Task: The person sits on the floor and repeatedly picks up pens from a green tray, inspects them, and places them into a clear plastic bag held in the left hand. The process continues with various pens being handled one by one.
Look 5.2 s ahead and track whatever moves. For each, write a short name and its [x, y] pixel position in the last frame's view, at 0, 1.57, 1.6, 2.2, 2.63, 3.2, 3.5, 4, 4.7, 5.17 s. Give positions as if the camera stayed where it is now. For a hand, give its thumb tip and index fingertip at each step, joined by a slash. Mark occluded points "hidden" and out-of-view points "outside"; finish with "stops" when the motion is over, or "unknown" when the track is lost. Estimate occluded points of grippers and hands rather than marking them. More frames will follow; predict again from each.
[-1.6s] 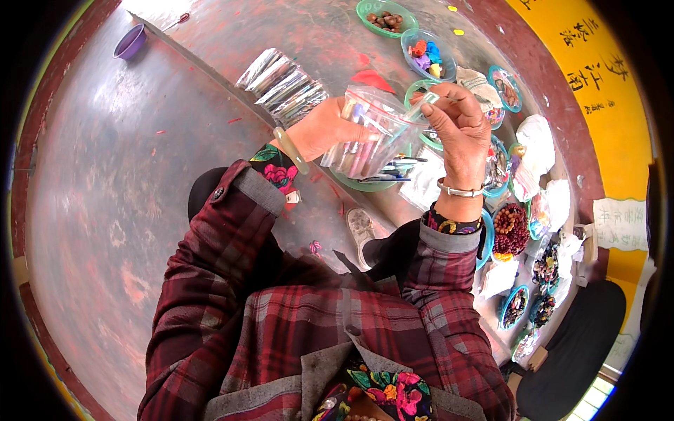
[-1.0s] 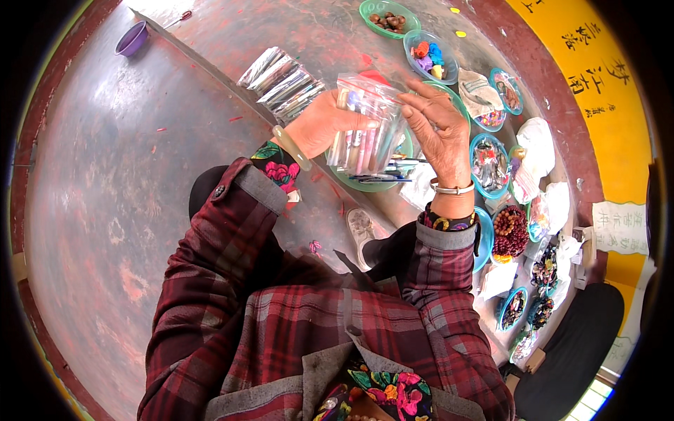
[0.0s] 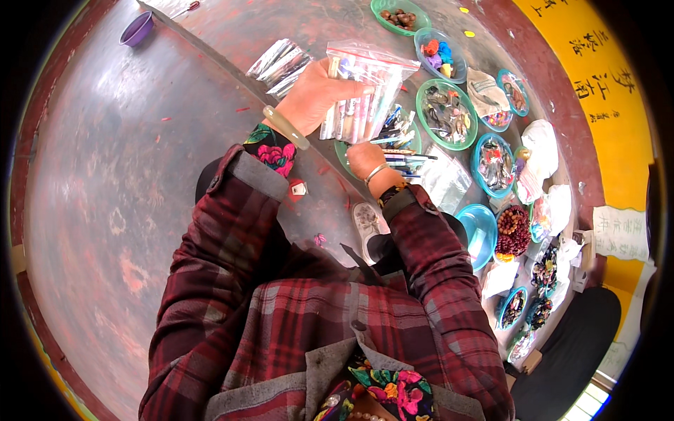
clear zip bag of pens: [363, 92] [363, 98] [363, 100] [380, 130] [376, 128] [377, 122] [375, 122] [376, 116] [376, 120] [376, 122]
pink and white patterned pen: hidden [440, 111] [452, 118] [467, 106] [440, 111] [402, 125] [400, 125] [395, 122] [395, 128] [392, 129]
left hand: [364, 88]/[372, 69] [366, 96]/[374, 77] [366, 98]/[373, 79] [385, 135]/[393, 118] [383, 131]/[392, 115] [385, 122]/[392, 102] [384, 121]/[391, 104] [385, 117]/[391, 99] [386, 117]/[394, 102] [385, 119]/[395, 105]
right hand: [354, 157]/[355, 158] [446, 100]/[447, 88] [458, 99]/[464, 88] [502, 102]/[515, 86] [461, 100]/[473, 78] [417, 102]/[426, 87] [420, 99]/[428, 89] [416, 99]/[426, 93] [419, 102]/[427, 96] [418, 99]/[429, 99]

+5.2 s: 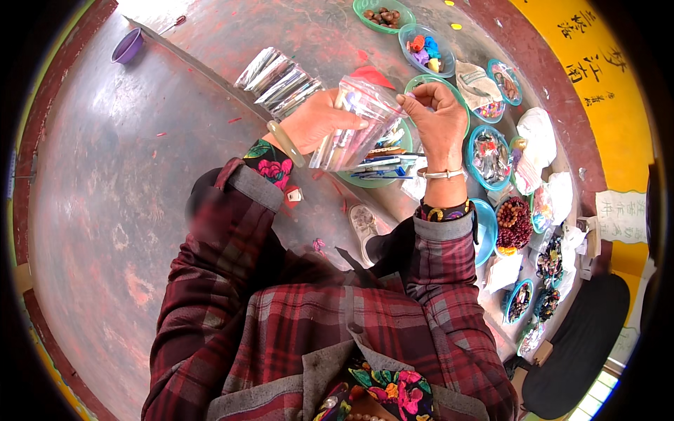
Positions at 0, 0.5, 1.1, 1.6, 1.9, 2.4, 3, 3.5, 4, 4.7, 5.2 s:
clear zip bag of pens: [357, 124] [358, 124] [359, 125] [362, 108] [364, 102] [379, 106] [369, 103] [367, 106] [364, 106] [329, 88] [326, 89]
left hand: [366, 121]/[376, 105] [365, 120]/[376, 106] [365, 120]/[376, 107] [357, 104]/[367, 85] [360, 100]/[368, 79] [370, 108]/[378, 86] [357, 99]/[365, 82] [361, 104]/[372, 85] [357, 102]/[365, 89] [328, 75]/[335, 58] [324, 81]/[333, 62]
right hand: [400, 97]/[412, 96] [415, 101]/[421, 97] [411, 113]/[413, 105] [404, 103]/[393, 82] [412, 88]/[404, 81] [428, 83]/[421, 80] [385, 100]/[382, 83] [385, 101]/[383, 87] [385, 105]/[380, 91] [357, 140]/[357, 139] [352, 142]/[352, 139]

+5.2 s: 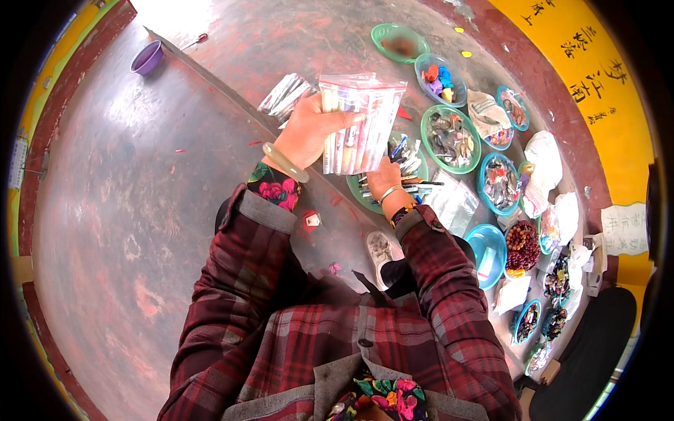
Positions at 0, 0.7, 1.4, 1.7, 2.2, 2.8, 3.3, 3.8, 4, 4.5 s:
clear zip bag of pens: [358, 123] [357, 123] [387, 161] [388, 173] [389, 176] stops
black pen with grey barrel: hidden [373, 173] [472, 128] [452, 125] [423, 135] [390, 155] [392, 159] [396, 157] [397, 160] hidden
left hand: [357, 116]/[364, 97] [358, 115]/[365, 98] [389, 155]/[398, 142] [400, 169]/[408, 159] [401, 177]/[410, 160] stops
right hand: [370, 170]/[371, 167] [391, 152]/[392, 145] [492, 127]/[508, 108] [478, 122]/[493, 106] [442, 126]/[457, 105] [414, 133]/[416, 122] [414, 132]/[418, 129] [423, 133]/[425, 128] [426, 138]/[425, 132] [416, 134]/[406, 135]

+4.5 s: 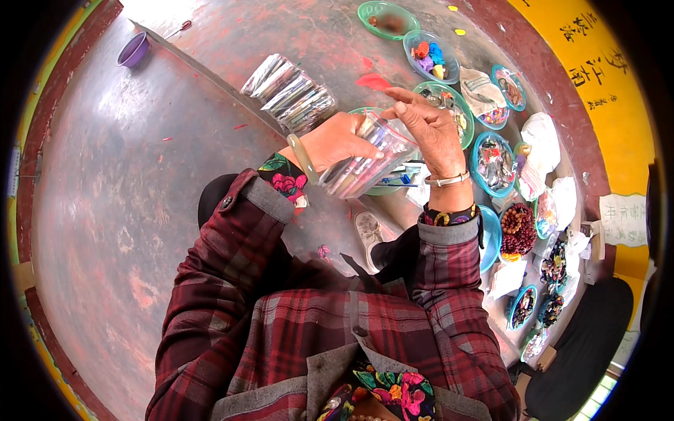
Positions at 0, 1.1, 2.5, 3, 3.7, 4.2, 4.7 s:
clear zip bag of pens: [365, 157] [332, 105] [367, 145] [365, 147] [364, 149] [364, 141] [363, 137]
black pen: hidden [354, 154] [454, 99] [430, 100] [416, 112] [375, 131] [365, 130]
left hand: [380, 154]/[391, 138] [337, 94]/[339, 75] [382, 140]/[394, 127] [380, 141]/[391, 129] [381, 135]/[390, 132] [375, 118]/[385, 115] [373, 110]/[385, 109]
right hand: [396, 109]/[386, 109] [359, 148]/[359, 149] [485, 96]/[496, 81] [450, 89]/[459, 72] [428, 100]/[445, 83] [394, 105]/[402, 91] [395, 99]/[385, 95]

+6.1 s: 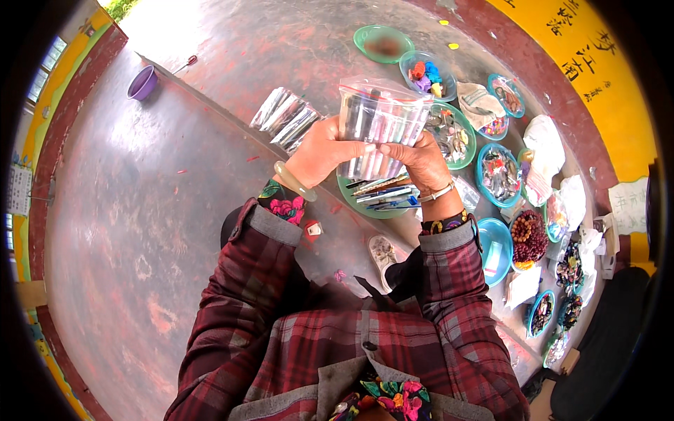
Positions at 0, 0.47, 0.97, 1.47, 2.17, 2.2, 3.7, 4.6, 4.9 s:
clear zip bag of pens: [379, 127] [374, 134] [377, 142] [374, 150] [348, 125] [348, 125] [383, 172] stops
glossy black pen: hidden hidden hidden hidden hidden hidden [445, 118] [404, 138] [387, 149]
left hand: [367, 149]/[374, 128] [366, 143]/[374, 127] [373, 151]/[380, 136] [375, 154]/[383, 137] [348, 124]/[352, 108] [347, 125]/[352, 108] [387, 176]/[396, 162] [391, 172]/[400, 165] [388, 162]/[399, 157]
right hand: [385, 147]/[381, 132] [381, 148]/[376, 135] [397, 138]/[408, 102] [394, 137]/[397, 115] [363, 169]/[360, 165] [362, 168]/[359, 163] [480, 108]/[478, 93] [416, 120]/[425, 101] [399, 127]/[407, 110]

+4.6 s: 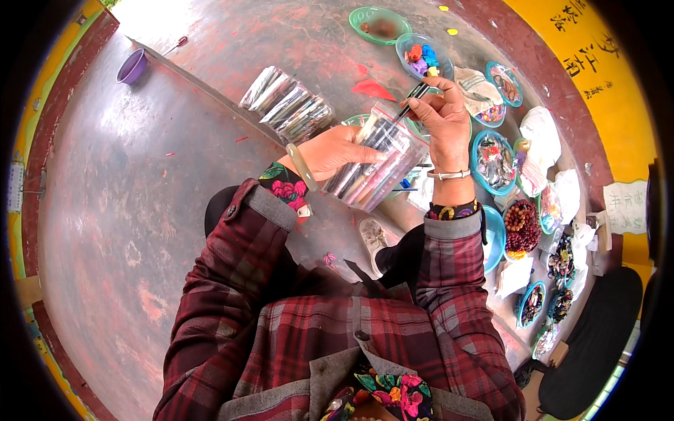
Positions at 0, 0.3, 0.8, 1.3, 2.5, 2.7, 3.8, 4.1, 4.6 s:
clear zip bag of pens: [376, 158] [373, 154] [373, 148] [371, 147] [341, 106] [342, 108] [370, 147] [369, 147] [365, 152]
glossy black pen: [398, 118] [380, 129] [377, 135] [371, 137] hidden hidden hidden hidden hidden
mint green and white pen: hidden hidden hidden hidden hidden hidden [462, 97] [440, 101] [435, 104]
left hand: [383, 153]/[393, 146] [380, 142]/[392, 137] [376, 135]/[388, 131] [375, 134]/[387, 129] [334, 96]/[343, 85] [334, 96]/[343, 83] [373, 144]/[383, 133] [375, 142]/[385, 134] [373, 142]/[384, 139]
right hand: [411, 100]/[421, 81] [393, 107]/[402, 89] [399, 107]/[400, 95] [390, 109]/[386, 101] [370, 161]/[370, 159] [367, 161]/[366, 158] [485, 97]/[505, 80] [455, 95]/[472, 71] [446, 98]/[460, 70]

